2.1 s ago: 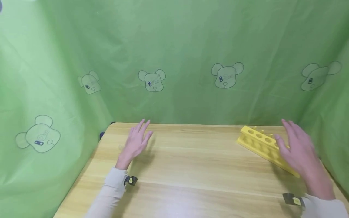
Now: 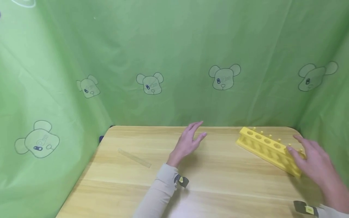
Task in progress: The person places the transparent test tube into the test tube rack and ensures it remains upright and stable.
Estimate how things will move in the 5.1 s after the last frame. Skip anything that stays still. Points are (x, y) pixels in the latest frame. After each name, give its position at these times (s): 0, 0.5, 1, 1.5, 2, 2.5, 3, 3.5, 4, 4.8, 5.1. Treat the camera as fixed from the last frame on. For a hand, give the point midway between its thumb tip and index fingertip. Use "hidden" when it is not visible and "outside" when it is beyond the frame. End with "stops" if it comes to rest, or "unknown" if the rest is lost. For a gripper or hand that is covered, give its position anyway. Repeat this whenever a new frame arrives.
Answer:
left hand: (212, 127) (221, 128) (233, 130) (239, 131) (247, 133) (254, 136) (260, 136) (263, 136) (267, 137) (265, 136) (264, 136)
right hand: (298, 139) (296, 143) (295, 146) (295, 149) stops

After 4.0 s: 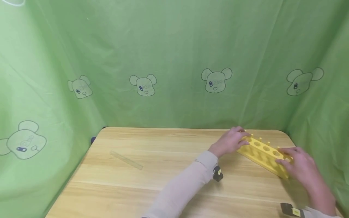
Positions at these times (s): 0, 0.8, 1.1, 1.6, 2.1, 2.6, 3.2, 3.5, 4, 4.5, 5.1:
yellow test tube rack: (261, 153) (261, 153) (261, 152) (258, 151) (256, 151) (252, 150) (246, 148) (243, 148) (239, 148) (236, 148) (231, 148)
left hand: (257, 140) (256, 138) (255, 138) (251, 138) (249, 138) (246, 138) (240, 137) (237, 137) (233, 138) (229, 138) (225, 138)
right hand: (284, 154) (284, 153) (282, 152) (279, 151) (276, 151) (273, 149) (267, 147) (263, 146) (259, 145) (256, 145) (251, 144)

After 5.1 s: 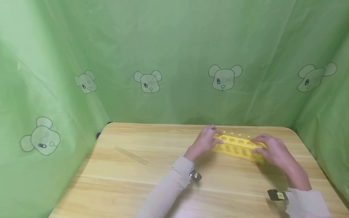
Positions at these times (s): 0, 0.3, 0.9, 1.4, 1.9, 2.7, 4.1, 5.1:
yellow test tube rack: (237, 147) (233, 146) (228, 146) (222, 146) (217, 146) (208, 146) (197, 145) (194, 144)
left hand: (231, 137) (227, 138) (222, 138) (216, 137) (212, 138) (204, 139) (192, 139) (190, 138)
right hand: (258, 144) (254, 143) (248, 143) (243, 143) (238, 143) (229, 141) (217, 141) (215, 140)

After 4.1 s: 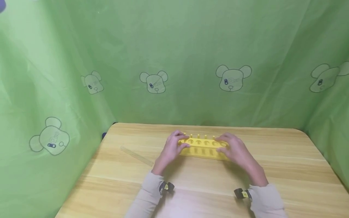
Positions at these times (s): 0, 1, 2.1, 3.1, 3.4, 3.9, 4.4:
left hand: (198, 140) (196, 140) (189, 138) (175, 142) (172, 144) (166, 148) (160, 153)

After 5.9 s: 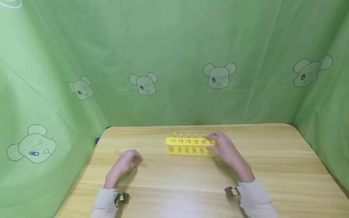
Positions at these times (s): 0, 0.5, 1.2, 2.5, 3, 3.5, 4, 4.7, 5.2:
transparent test tube: (131, 159) (131, 159) (129, 153) (138, 135) (141, 131) (142, 127) (143, 122) (148, 120) (150, 120)
left hand: (148, 161) (149, 161) (147, 150) (151, 132) (153, 127) (153, 123) (153, 118) (156, 115) (159, 114)

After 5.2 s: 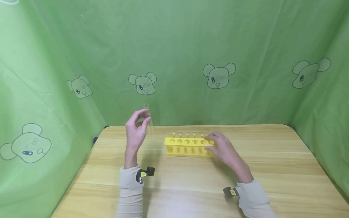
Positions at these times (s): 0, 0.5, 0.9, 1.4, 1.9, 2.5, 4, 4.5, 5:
transparent test tube: (149, 120) (153, 121) (156, 122) (160, 122) (162, 123) (164, 123) (171, 124) (173, 125) (175, 125)
left hand: (158, 114) (162, 115) (164, 115) (169, 116) (171, 116) (173, 117) (179, 118) (182, 118) (184, 119)

